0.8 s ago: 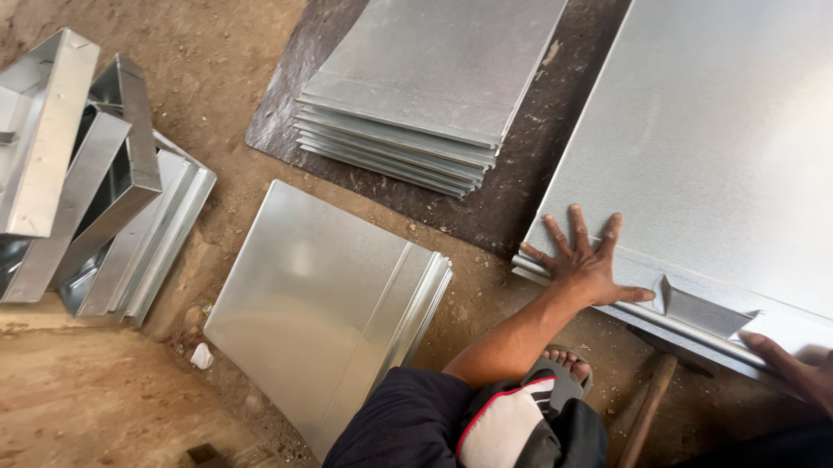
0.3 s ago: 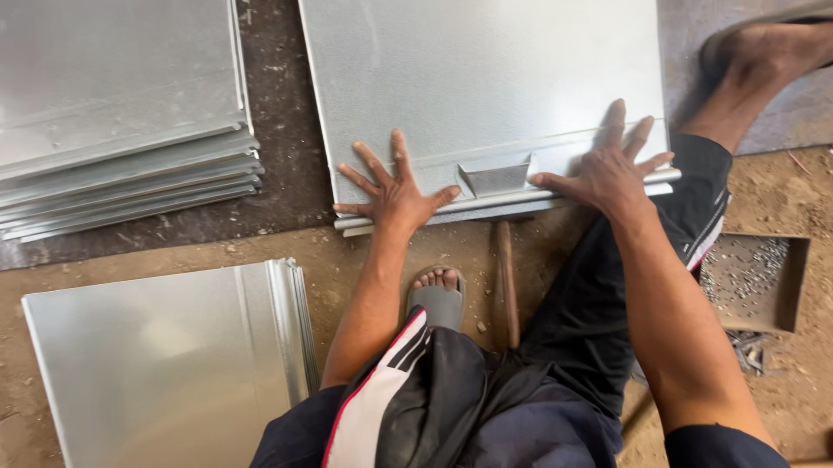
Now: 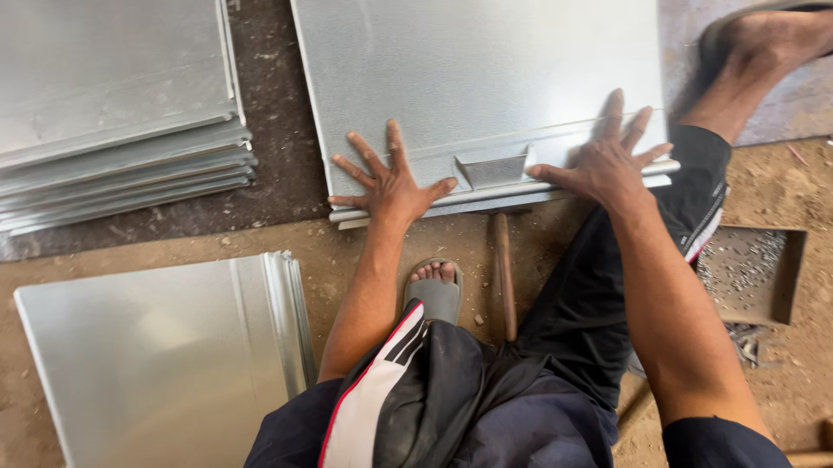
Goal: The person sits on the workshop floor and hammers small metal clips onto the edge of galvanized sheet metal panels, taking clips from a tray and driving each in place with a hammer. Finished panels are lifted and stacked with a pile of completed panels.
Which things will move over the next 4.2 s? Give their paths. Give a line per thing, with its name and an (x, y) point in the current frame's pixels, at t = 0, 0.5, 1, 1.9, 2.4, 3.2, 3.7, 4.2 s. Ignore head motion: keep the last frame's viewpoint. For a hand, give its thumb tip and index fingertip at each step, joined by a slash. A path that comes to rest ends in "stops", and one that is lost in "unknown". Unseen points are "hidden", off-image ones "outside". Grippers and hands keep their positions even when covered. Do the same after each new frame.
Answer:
small trapezoid sheet metal clip: (493, 170) (493, 170) (498, 172) (515, 162) (517, 165) (516, 162) (520, 161) (504, 160)
left hand: (455, 186)/(390, 124) (453, 179)/(405, 129) (476, 170)/(480, 166) (487, 185)/(509, 144) (487, 206)/(517, 147) (490, 207)/(514, 143) (495, 194)/(515, 145) (479, 179)/(510, 144)
right hand: (533, 175)/(579, 175) (549, 160)/(593, 150) (519, 168)/(530, 156) (685, 188)/(697, 175) (708, 274)/(700, 261) (780, 290)/(782, 287) (509, 221)/(507, 218) (512, 215)/(511, 210)

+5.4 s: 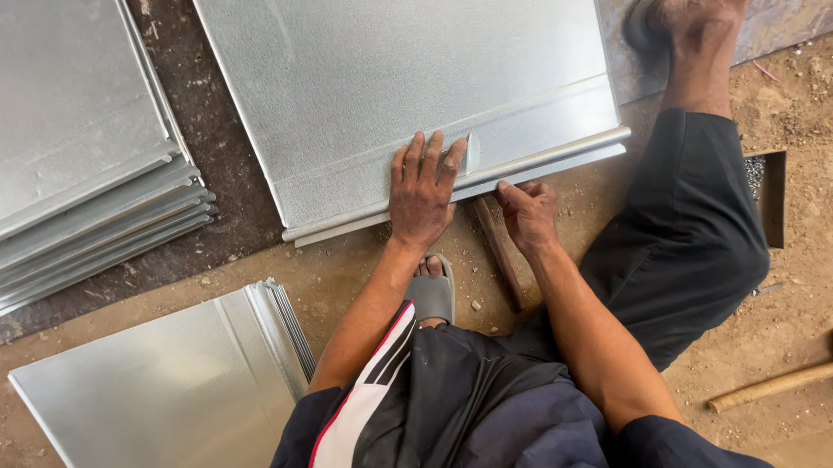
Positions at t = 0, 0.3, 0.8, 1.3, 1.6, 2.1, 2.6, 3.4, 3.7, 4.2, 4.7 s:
metal-headed hammer with wooden handle: (496, 243) (493, 232) (521, 243) (509, 200) (523, 206) (506, 194) (532, 193) (547, 216) (528, 192) (560, 235) (528, 203)
left hand: (445, 183)/(463, 141) (476, 189)/(462, 145) (464, 147)/(459, 146) (466, 145)/(462, 146) (466, 144)/(463, 147) (461, 143)/(462, 143) (456, 142)/(461, 143) (455, 145)/(461, 147) (462, 141)/(461, 148) stops
right hand: (504, 179)/(508, 173) (484, 258)/(503, 245) (527, 285)/(543, 292) (519, 239)/(520, 266) (526, 240)/(523, 269) (514, 241)/(522, 265) (542, 236)/(528, 258) (529, 251)/(520, 271) (524, 246)/(517, 264) (522, 241)/(522, 271) (533, 234)/(530, 264)

